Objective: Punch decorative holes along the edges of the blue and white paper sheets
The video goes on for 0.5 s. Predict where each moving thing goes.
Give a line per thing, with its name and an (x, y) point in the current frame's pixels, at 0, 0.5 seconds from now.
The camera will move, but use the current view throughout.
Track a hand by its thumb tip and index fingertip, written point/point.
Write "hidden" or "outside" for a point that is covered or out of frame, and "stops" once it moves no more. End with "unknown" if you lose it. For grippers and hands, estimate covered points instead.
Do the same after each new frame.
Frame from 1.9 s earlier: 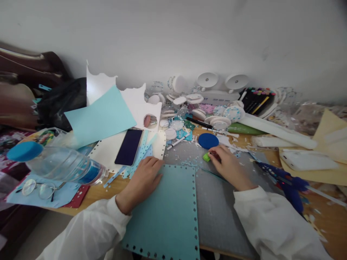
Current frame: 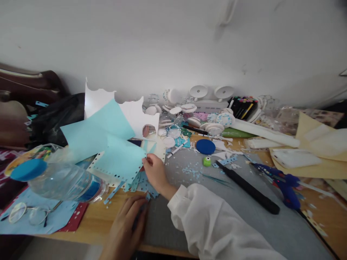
left hand: (144, 211)/(150, 204) (153, 172)/(145, 155)
right hand: (142, 159)/(141, 160) (169, 157)/(169, 159)

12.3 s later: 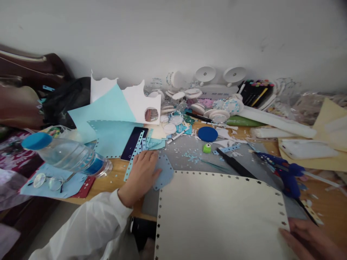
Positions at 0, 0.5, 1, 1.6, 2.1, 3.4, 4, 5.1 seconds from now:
white paper sheet with punched edges: hidden hidden (224, 208) (193, 213) (188, 207) (191, 212) (191, 213) (184, 206)
bunch of blue punched paper scraps: (157, 170) (149, 145) stops
left hand: (159, 167)/(160, 154) (146, 137)/(145, 128) (169, 192)/(176, 188) (167, 189)/(173, 186) (169, 176)/(176, 177) (182, 201)/(183, 188) (186, 205)/(187, 185) (195, 212)/(192, 185)

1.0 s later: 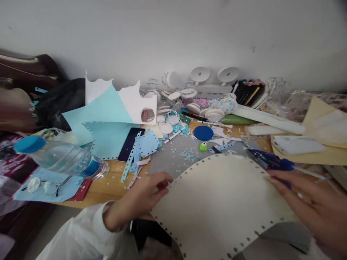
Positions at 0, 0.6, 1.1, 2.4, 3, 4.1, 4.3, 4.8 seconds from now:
white paper sheet with punched edges: (220, 204) (190, 211) (186, 205) (189, 210) (188, 211) (181, 204) (183, 205) (180, 206)
left hand: (167, 191)/(173, 186) (164, 188)/(171, 184) (166, 176)/(173, 176) (180, 199)/(181, 187) (184, 204)/(185, 184) (192, 210)/(189, 183) (180, 202)/(178, 179) (169, 193)/(165, 174)

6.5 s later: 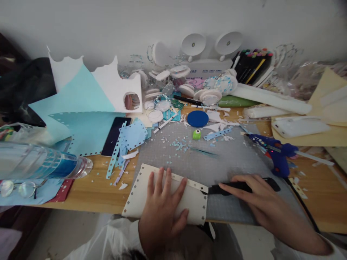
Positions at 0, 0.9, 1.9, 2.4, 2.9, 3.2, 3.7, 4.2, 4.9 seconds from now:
white paper sheet with punched edges: (168, 196) (168, 197) (167, 196) (167, 196) (167, 196) (166, 196) (164, 199) stops
long black knife: (241, 187) (246, 193) (229, 181) (219, 176) (205, 171) (195, 168) (180, 164) (173, 174) (163, 165)
white punched paper strip: hidden hidden (195, 184) (195, 184) (192, 182) (185, 180) (182, 186) (178, 191) (185, 195)
left hand: (185, 210)/(187, 180) (185, 210)/(189, 181) (187, 211)/(183, 176) (187, 211)/(180, 175) (188, 212)/(179, 175) (174, 206)/(163, 171) unknown
right hand: (250, 195)/(220, 185) (255, 200)/(225, 188) (235, 187)/(208, 178) (227, 183)/(201, 176) (213, 177)/(190, 172) (201, 175)/(183, 170) (196, 172)/(172, 167) (204, 183)/(173, 175) (177, 173)/(163, 167)

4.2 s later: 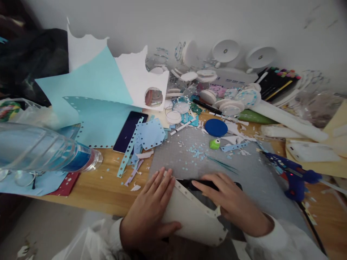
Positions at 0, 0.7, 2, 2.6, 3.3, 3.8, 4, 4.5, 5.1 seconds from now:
small green craft hole punch: (215, 144) (215, 144) (215, 144) (215, 144) (215, 144) (215, 144) (215, 143) (221, 146) (207, 158)
white paper sheet with punched edges: (179, 209) (180, 209) (179, 208) (181, 209) (175, 209) (195, 247) outside (203, 209) (194, 194)
long black knife: (203, 185) (194, 174) (260, 180) (273, 187) stops
white punched paper strip: (195, 200) (202, 206) (191, 205) (190, 187) (135, 130) (133, 141) stops
left hand: (179, 224)/(177, 179) (178, 220)/(180, 183) (168, 203)/(177, 194) (170, 200)/(172, 203) (149, 142)/(143, 134) (177, 224)/(171, 227) (193, 243)/(189, 245) (199, 182)/(191, 180) (188, 169)/(184, 175)
right hand: (224, 196)/(192, 182) (194, 181)/(180, 172) (259, 184)/(255, 170) (221, 223)/(218, 207) (216, 219)/(216, 222) (232, 192)/(228, 188) (219, 149)/(222, 147) (224, 148)/(220, 141) (214, 157)/(207, 148)

